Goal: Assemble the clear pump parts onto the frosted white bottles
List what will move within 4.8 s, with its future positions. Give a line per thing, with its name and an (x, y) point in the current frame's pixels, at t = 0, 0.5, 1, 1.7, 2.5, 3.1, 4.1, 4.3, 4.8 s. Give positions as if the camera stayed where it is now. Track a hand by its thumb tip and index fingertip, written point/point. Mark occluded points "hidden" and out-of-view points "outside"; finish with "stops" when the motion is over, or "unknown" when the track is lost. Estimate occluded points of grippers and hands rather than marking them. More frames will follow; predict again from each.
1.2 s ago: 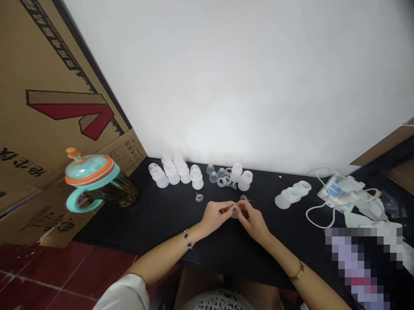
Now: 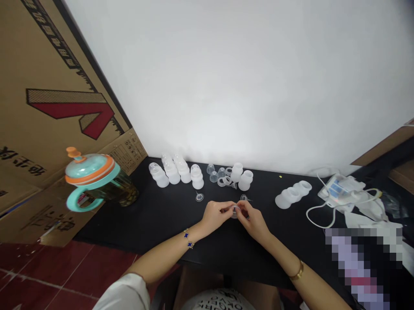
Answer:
right hand: (236, 210)/(236, 208) (236, 210)/(236, 208) (236, 209)/(235, 203) (237, 208)/(235, 200) (238, 209)/(234, 203) (237, 209)/(233, 204) stops

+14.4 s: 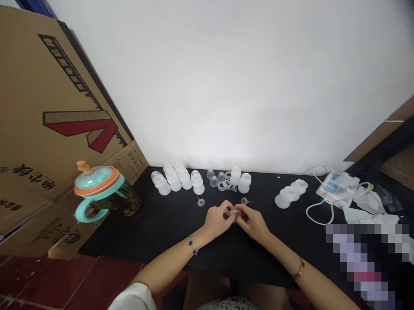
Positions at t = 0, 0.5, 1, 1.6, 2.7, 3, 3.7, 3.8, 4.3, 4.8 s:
clear pump nozzle with collar: (234, 212) (234, 212) (233, 212) (234, 210) (235, 204) (234, 202) (232, 208) (231, 208) (232, 208) (232, 205)
frosted white bottle: (285, 197) (285, 197) (285, 197) (285, 197) (285, 197) (285, 197) (285, 197) (285, 197) (286, 198) (276, 194)
left hand: (234, 213)/(233, 211) (234, 213)/(234, 212) (233, 214)/(233, 210) (233, 212)/(234, 206) (236, 208)/(233, 198) (235, 208)/(233, 195) (231, 212)/(232, 205) stops
right hand: (238, 216)/(234, 211) (238, 216)/(234, 211) (237, 216)/(233, 209) (237, 211)/(234, 205) (238, 209)/(235, 203) (241, 208)/(237, 199) (272, 190)/(270, 184) (276, 187)/(279, 181) (280, 186)/(291, 184) (270, 192)/(282, 196)

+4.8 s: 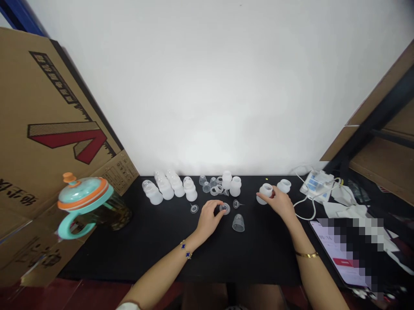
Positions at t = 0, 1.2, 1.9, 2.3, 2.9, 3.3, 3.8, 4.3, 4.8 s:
clear pump nozzle with collar: (224, 208) (222, 199) stops
frosted white bottle: (265, 194) (252, 197) (238, 202) (237, 203) (237, 204) (237, 204) (236, 205) (234, 209) (234, 212)
left hand: (225, 209)/(224, 205) (219, 201)/(220, 198) (218, 200)/(217, 195) (218, 199)/(218, 197) (218, 199)/(219, 201) (218, 199)/(218, 199) (218, 200)/(218, 198) stops
right hand: (259, 193)/(270, 196) (249, 199)/(251, 190) (239, 207)/(238, 197) (239, 207)/(237, 197) (238, 208)/(235, 197) (238, 209)/(235, 198) (236, 210)/(235, 198) (234, 215)/(234, 203) (233, 219)/(232, 208)

